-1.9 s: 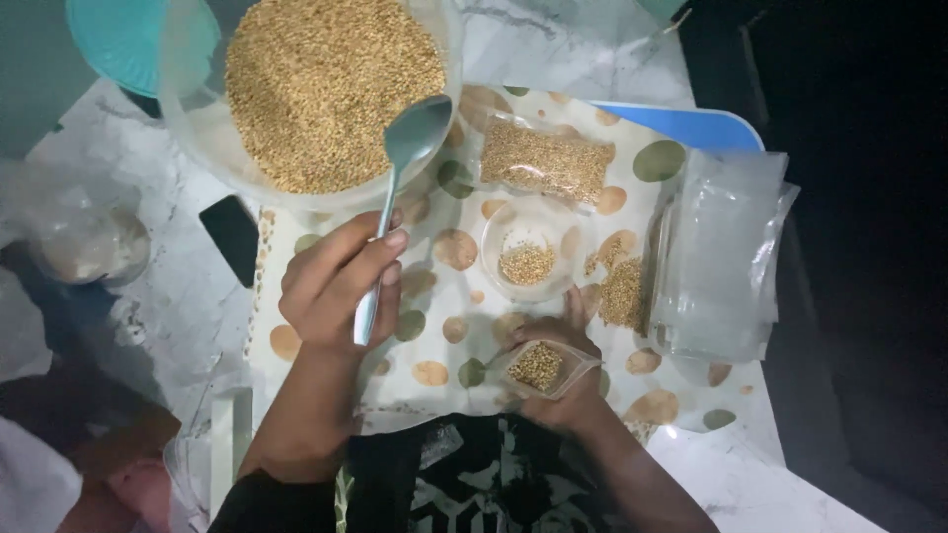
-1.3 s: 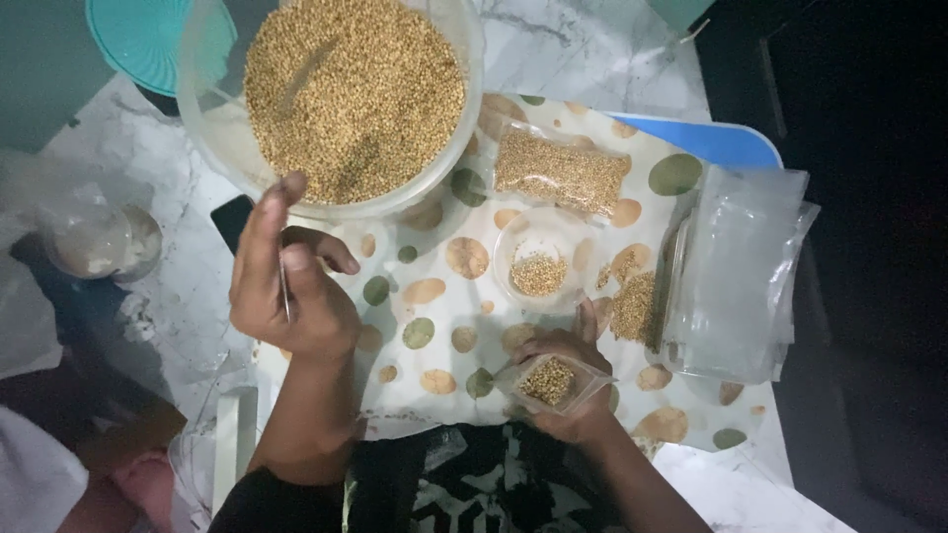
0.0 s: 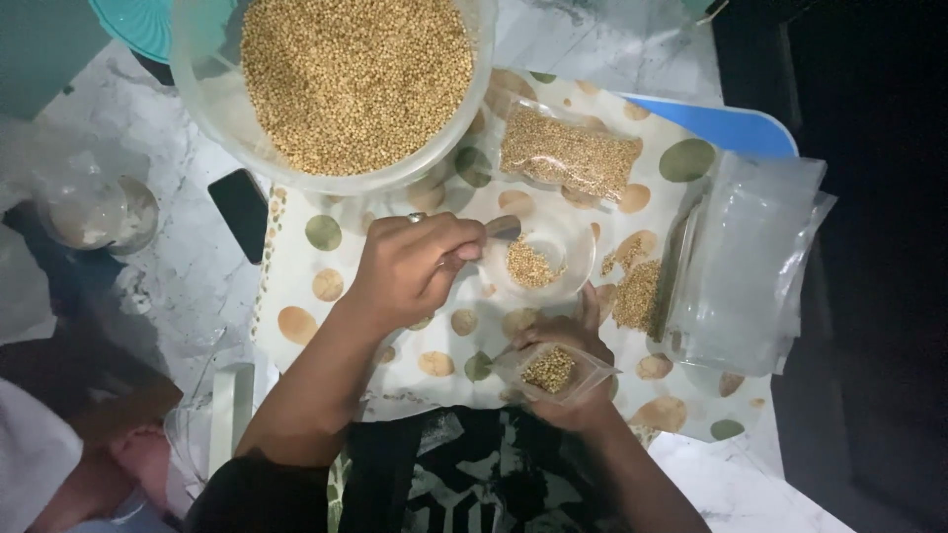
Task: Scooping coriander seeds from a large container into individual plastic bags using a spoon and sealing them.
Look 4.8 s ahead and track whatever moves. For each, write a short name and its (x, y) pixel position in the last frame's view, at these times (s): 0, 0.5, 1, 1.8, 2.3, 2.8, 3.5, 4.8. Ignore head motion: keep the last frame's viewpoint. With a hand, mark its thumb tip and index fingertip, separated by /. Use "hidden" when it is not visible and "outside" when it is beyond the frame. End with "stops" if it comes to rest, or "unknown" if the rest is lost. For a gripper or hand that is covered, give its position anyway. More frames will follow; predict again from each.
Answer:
metal spoon: (465, 246) (502, 250) (516, 262) (457, 270) (428, 230) (447, 235) (454, 236) (527, 258)
left hand: (478, 243)/(491, 245) (506, 268)/(518, 265) (526, 275)/(533, 273) (445, 311)/(466, 290) (446, 241)/(459, 235) (432, 232)/(468, 218) (464, 216)/(475, 216) (538, 279)/(555, 267)
right hand: (511, 384)/(535, 329) (509, 362)/(527, 336) (510, 382)/(528, 338) (517, 392)/(532, 339) (515, 393)/(534, 336) (510, 387)/(529, 344) (529, 407)/(542, 327) (522, 389)/(533, 332)

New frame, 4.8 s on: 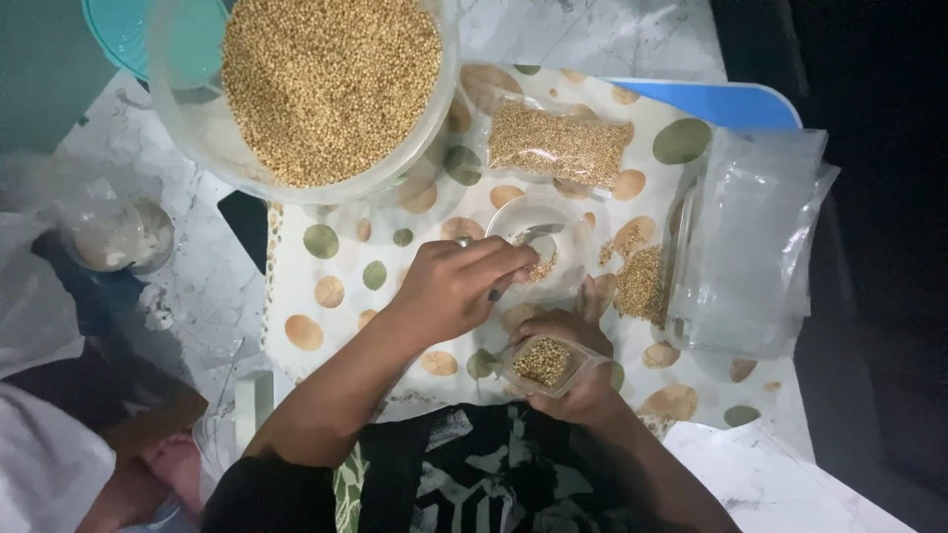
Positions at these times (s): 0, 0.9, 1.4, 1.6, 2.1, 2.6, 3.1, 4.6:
metal spoon: (511, 253) (505, 264) (507, 262) (492, 235) (479, 257) (494, 255) (407, 223) (432, 230)
left hand: (523, 273)/(540, 260) (502, 274)/(527, 264) (505, 263)/(530, 261) (485, 244)/(513, 238) (487, 250)/(506, 248) (486, 261)/(510, 254) (400, 211)/(420, 215) (419, 229)/(446, 215)

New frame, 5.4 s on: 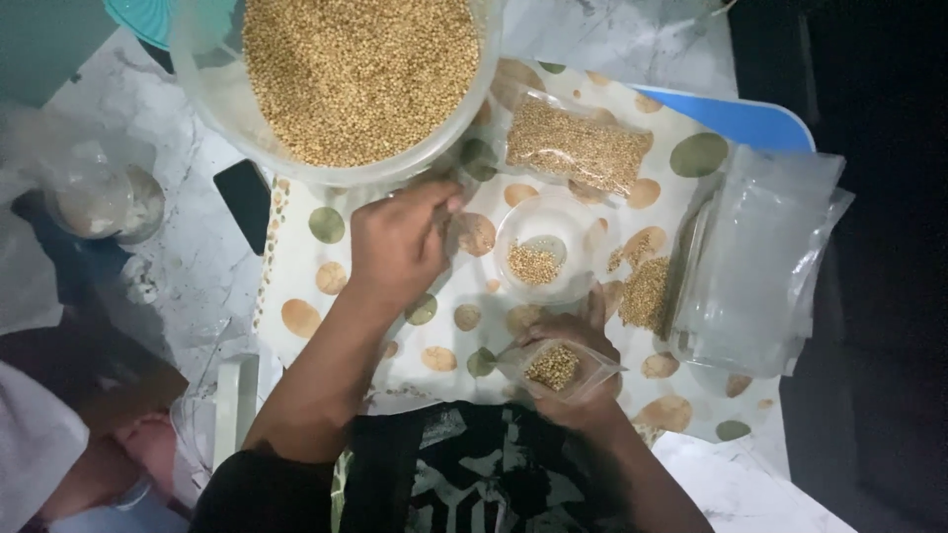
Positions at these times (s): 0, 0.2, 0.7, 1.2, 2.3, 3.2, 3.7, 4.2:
metal spoon: (443, 222) (446, 213) (480, 229) (516, 251) (417, 217) (439, 226) (496, 237) (515, 253)
left hand: (444, 202)/(461, 189) (450, 203)/(462, 194) (465, 246)/(498, 236) (529, 251)/(547, 240) (408, 230)/(435, 220) (439, 212)/(447, 210) (503, 247)/(518, 251) (526, 254)/(547, 248)

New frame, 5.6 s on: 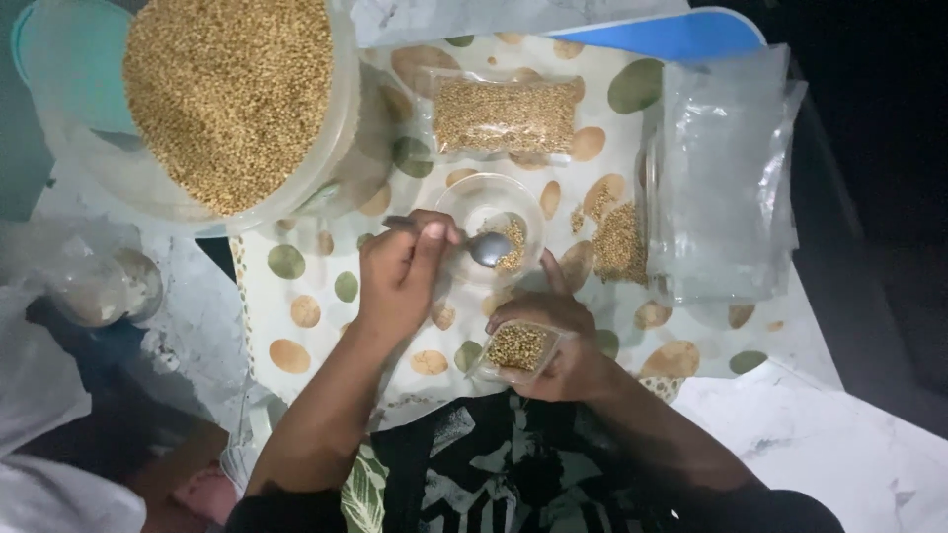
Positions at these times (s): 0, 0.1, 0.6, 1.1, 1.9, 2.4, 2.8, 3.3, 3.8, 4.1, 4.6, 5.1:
metal spoon: (449, 238) (443, 234) (412, 243) (386, 283) (404, 299) (410, 227) (418, 225) (436, 229) (418, 227) (397, 243) (393, 340) (411, 240)
open plastic bag partly filled with seeds: (518, 349) (519, 348) (526, 343) (514, 338) (508, 347) (504, 357) (505, 354) (502, 351) (505, 352) (515, 347) (517, 340) (508, 378)
left hand: (440, 218)/(441, 260) (430, 215)/(447, 248) (384, 228)/(420, 251) (335, 273)/(380, 289) (354, 342)/(396, 332) (407, 218)/(427, 215) (409, 216)/(432, 215) (425, 213)/(444, 241) (388, 207)/(420, 229) (351, 223)/(387, 242) (342, 352)/(393, 352) (372, 252)/(409, 249)
right hand: (492, 376)/(496, 330) (489, 374)/(493, 327) (501, 381)/(498, 323) (500, 374)/(500, 323) (484, 375)/(479, 316) (485, 391)/(478, 331) (486, 388)/(478, 328) (485, 391)/(475, 327) (490, 385)/(481, 328) (496, 380)/(495, 325) (498, 370)/(502, 318) (493, 408)/(483, 351)

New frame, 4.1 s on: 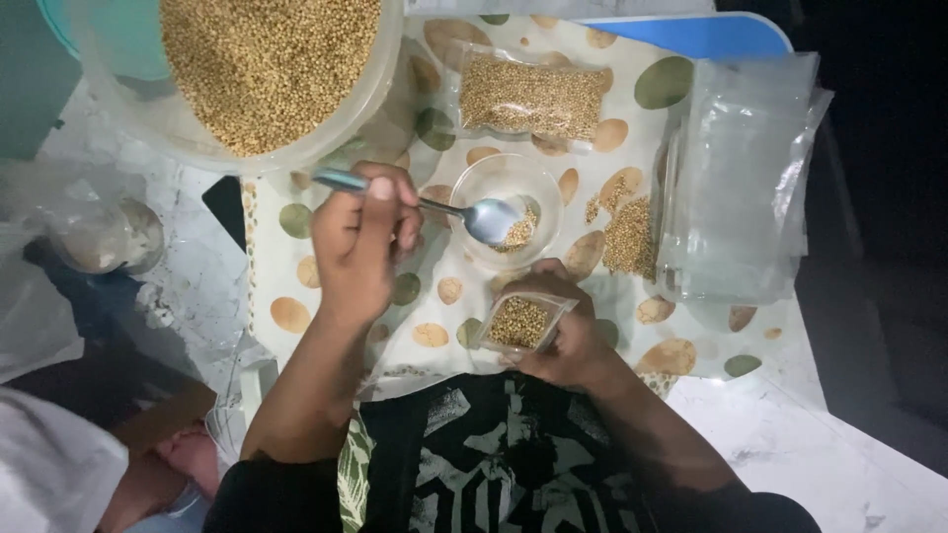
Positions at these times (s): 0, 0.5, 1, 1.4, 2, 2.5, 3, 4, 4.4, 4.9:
metal spoon: (422, 203) (416, 290) (436, 202) (442, 216) (458, 218) (455, 219) (412, 239) (414, 289) (456, 217) (460, 198)
open plastic bag partly filled with seeds: (523, 323) (526, 317) (513, 353) (509, 340) (507, 337) (508, 336) (516, 329) (526, 324) (516, 337) (511, 326)
left hand: (380, 177)/(412, 202) (368, 293)/(412, 305) (397, 208)/(431, 212) (438, 225)/(458, 222) (443, 211)/(464, 230) (423, 198)/(452, 221) (355, 226)/(397, 243) (360, 384)/(406, 336) (461, 226)/(482, 215) (442, 203)/(471, 190)
right hand: (501, 353)/(504, 301) (504, 343)/(512, 294) (496, 380)/(491, 324) (495, 369)/(489, 314) (490, 365)/(486, 309) (492, 363)/(488, 303) (498, 359)/(499, 302) (504, 352)/(509, 301) (496, 368)/(494, 309) (487, 354)/(484, 305)

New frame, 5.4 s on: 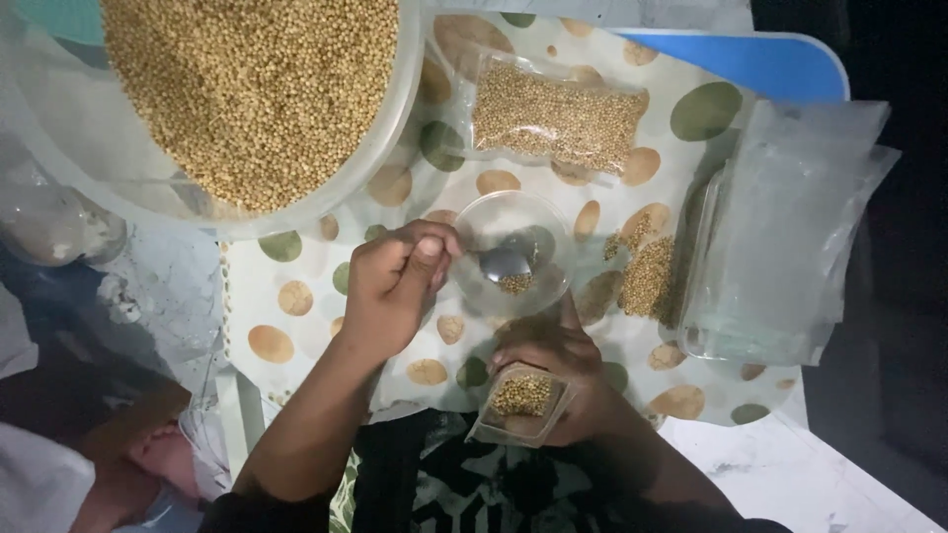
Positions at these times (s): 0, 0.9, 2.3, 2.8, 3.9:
metal spoon: (459, 255) (445, 284) (411, 304) (452, 264) (453, 305)
open plastic bag partly filled with seeds: (521, 401) (527, 401) (533, 381) (536, 398) (540, 405)
left hand: (433, 238)/(458, 260) (394, 256)/(437, 284) (372, 327)/(417, 317) (444, 268)/(478, 257) (462, 303)/(497, 297)
right hand: (495, 428)/(496, 368) (507, 427)/(503, 368) (512, 415)/(517, 353) (500, 435)/(505, 360) (495, 439)/(503, 376)

